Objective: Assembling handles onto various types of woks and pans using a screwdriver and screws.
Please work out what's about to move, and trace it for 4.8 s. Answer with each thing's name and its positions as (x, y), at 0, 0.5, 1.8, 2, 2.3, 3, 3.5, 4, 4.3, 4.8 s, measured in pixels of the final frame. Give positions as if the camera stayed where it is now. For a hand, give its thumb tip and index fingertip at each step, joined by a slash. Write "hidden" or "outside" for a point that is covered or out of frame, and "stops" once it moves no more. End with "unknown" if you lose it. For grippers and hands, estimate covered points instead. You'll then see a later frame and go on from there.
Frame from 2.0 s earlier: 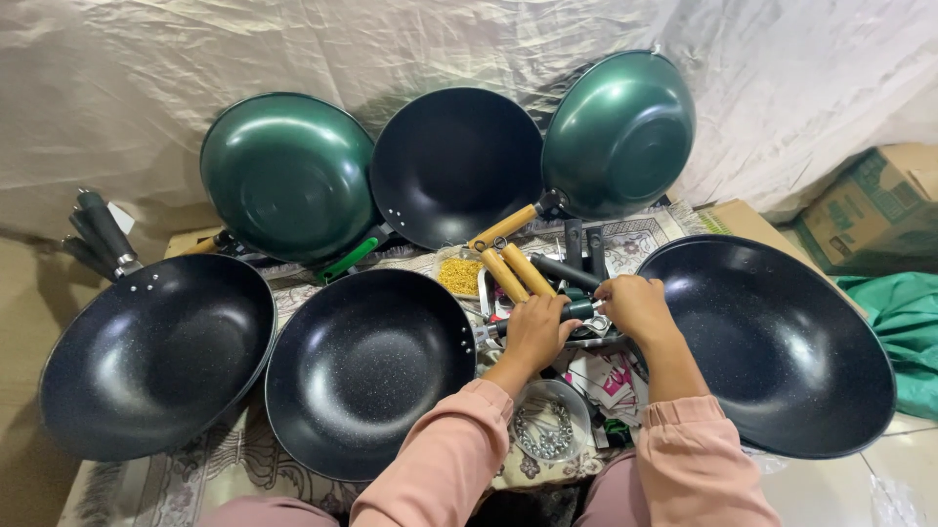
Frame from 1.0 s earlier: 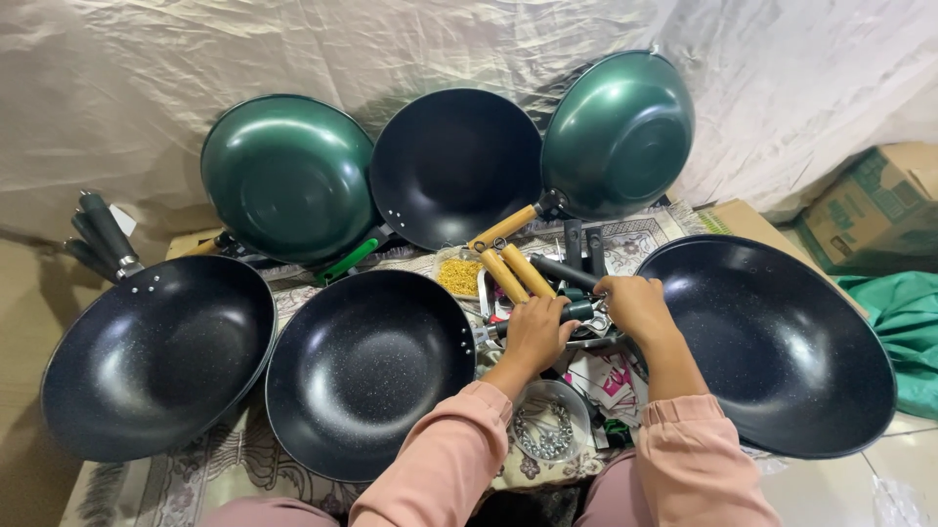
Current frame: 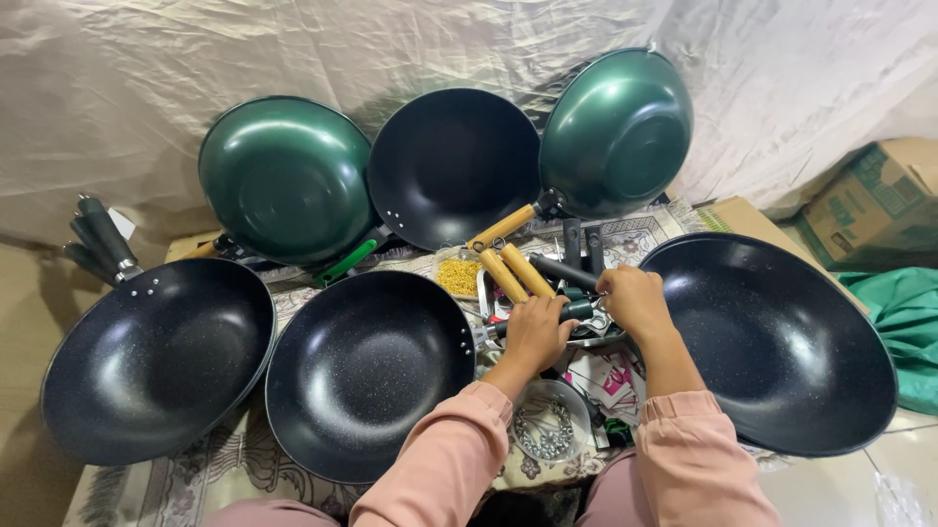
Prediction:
right hand: (607, 299)/(601, 294) (605, 313)/(598, 298) (609, 300)/(602, 290) (612, 306)/(599, 293) (611, 295)/(599, 289) (613, 303)/(611, 298) (611, 321)/(610, 307) (609, 301)/(614, 299) (609, 315)/(611, 309) (611, 304)/(614, 303)

